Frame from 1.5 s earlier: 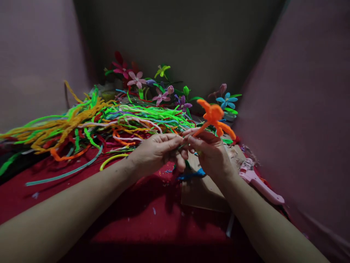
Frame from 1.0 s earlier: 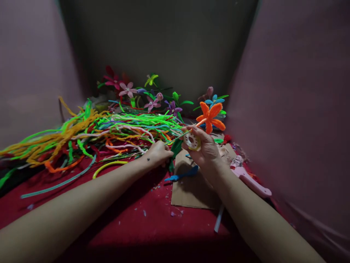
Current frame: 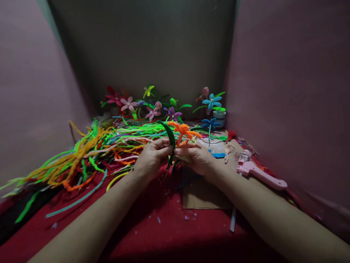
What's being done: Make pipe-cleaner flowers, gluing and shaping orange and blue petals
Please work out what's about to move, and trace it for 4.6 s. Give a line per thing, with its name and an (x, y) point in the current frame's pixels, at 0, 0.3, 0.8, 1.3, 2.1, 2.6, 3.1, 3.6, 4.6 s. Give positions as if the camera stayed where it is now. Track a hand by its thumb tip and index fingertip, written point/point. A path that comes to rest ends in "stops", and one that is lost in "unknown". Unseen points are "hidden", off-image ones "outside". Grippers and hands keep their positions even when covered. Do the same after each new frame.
orange pipe-cleaner flower: (183, 132) (185, 131) (188, 128) stops
dark green pipe-cleaner leaf: (171, 137) (172, 133) (175, 130) (175, 132) (175, 128) (175, 128) (176, 130) (181, 135) (190, 136)
left hand: (178, 148)/(176, 144) (177, 146)/(173, 151) (181, 151)/(178, 154) (180, 152)/(180, 154) (175, 149)/(176, 149) (173, 148)/(176, 148) (174, 149)/(177, 149) (179, 149)/(178, 152) (176, 152)/(178, 154)
right hand: (175, 152)/(176, 150) (176, 148)/(177, 146) (179, 145)/(180, 145) (177, 145)/(179, 148) (176, 148)/(174, 146) (175, 148)/(171, 148) (174, 149)/(172, 147) stops

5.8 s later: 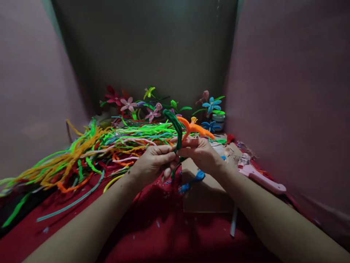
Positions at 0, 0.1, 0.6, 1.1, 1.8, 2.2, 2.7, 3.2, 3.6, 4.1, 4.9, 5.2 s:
orange pipe-cleaner flower: (191, 129) (193, 130) (191, 128) (190, 128) (187, 124) (186, 122) (187, 126) (192, 127) (189, 124) stops
dark green pipe-cleaner leaf: (177, 126) (175, 126) (177, 123) (181, 135) (189, 135) (201, 130) (186, 132) (178, 122) (175, 126) (179, 132) (190, 132) (199, 133)
left hand: (179, 154)/(176, 162) (177, 158)/(176, 166) (177, 154)/(177, 153) (179, 157)/(179, 163) (177, 149)/(172, 159) (179, 156)/(177, 159) (180, 154)/(179, 162) (179, 157)/(177, 162) (178, 154)/(179, 163) (176, 159)/(175, 165) (178, 152)/(176, 160) (177, 154)/(181, 153)

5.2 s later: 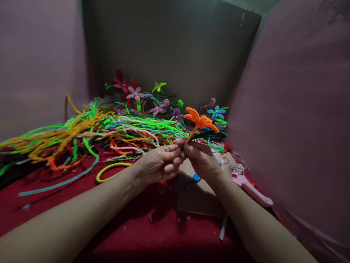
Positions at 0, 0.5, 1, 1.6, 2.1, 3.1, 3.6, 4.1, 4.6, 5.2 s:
dark green pipe-cleaner leaf: (208, 135) (207, 136) (196, 127) (186, 123) (196, 133) (197, 134) (199, 135) (200, 137) (202, 140) (196, 128)
left hand: (183, 151)/(186, 151) (183, 151)/(180, 159) (181, 155)/(181, 159) (184, 155)/(181, 163) (182, 151)/(183, 157) (182, 150)/(178, 159) (179, 141)/(180, 151) (183, 156)/(178, 152) (179, 149)/(178, 155) (181, 155)/(181, 153)

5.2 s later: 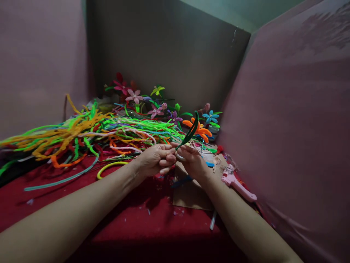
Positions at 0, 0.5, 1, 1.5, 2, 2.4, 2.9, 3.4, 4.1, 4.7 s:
orange pipe-cleaner flower: (197, 130) (193, 125) (193, 124) (192, 126) (191, 126) (199, 131) (192, 122) (200, 131) (191, 127) (194, 131)
dark green pipe-cleaner leaf: (192, 131) (182, 123) (185, 132) (191, 136) (197, 133) (197, 135) (179, 124) (192, 130) (194, 138) (197, 139)
left hand: (178, 155)/(178, 153) (180, 152)/(176, 156) (179, 155)/(181, 154) (176, 153)/(177, 152) (179, 151)/(176, 152) (178, 154)/(179, 158) (181, 152)/(179, 157) (178, 155)/(176, 159) (178, 154)/(177, 155) (176, 154)/(173, 160)

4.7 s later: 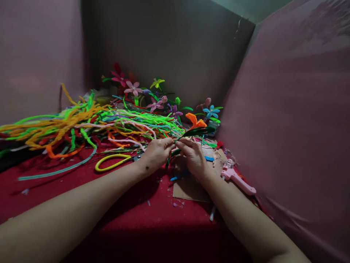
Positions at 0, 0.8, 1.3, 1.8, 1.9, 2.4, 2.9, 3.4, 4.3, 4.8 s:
orange pipe-cleaner flower: (195, 123) (198, 120) (194, 117) (199, 123) (196, 120) (201, 117) (194, 117) (185, 121) (171, 120) (171, 119)
dark green pipe-cleaner leaf: (198, 131) (187, 118) (193, 125) (198, 132) (199, 130) (190, 113) (190, 128) (192, 130) (162, 126) (179, 126)
left hand: (176, 146)/(173, 153) (177, 147)/(176, 150) (178, 144)/(178, 147) (176, 146)/(176, 150) (178, 146)/(177, 151) (181, 146)/(180, 152) (177, 143)/(179, 144) (182, 143)/(176, 143) (172, 138)/(169, 142) (172, 143)/(169, 144)
right hand: (177, 143)/(176, 145) (179, 142)/(179, 140) (179, 142)/(176, 139) (178, 142)/(174, 141) (178, 142)/(174, 141) (180, 142)/(177, 139) (178, 141)/(176, 145) (173, 148)/(172, 153) (170, 148)/(168, 159) (167, 154)/(164, 161)

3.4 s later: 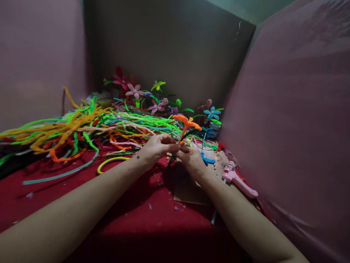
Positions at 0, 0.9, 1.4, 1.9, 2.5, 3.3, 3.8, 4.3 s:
orange pipe-cleaner flower: (186, 124) (172, 123) (172, 122) (170, 127) (164, 139) (160, 140) stops
dark green pipe-cleaner leaf: (193, 133) (163, 129) (180, 129) (176, 129) (162, 138) stops
red and yellow handled scissors: (114, 164) (114, 164) (114, 164) (114, 164) (114, 164) (122, 181) (128, 194) (141, 189)
left hand: (183, 146)/(177, 146) (173, 141)/(170, 145) (173, 146)/(171, 147) (170, 148)/(172, 143) (157, 146)/(157, 148) unknown
right hand: (174, 151)/(173, 156) (171, 151)/(169, 162) (168, 157)/(165, 164) (169, 154)/(167, 165) (167, 158)/(168, 166) (169, 159)/(166, 165) (169, 159)/(166, 165) (169, 158)/(168, 167)

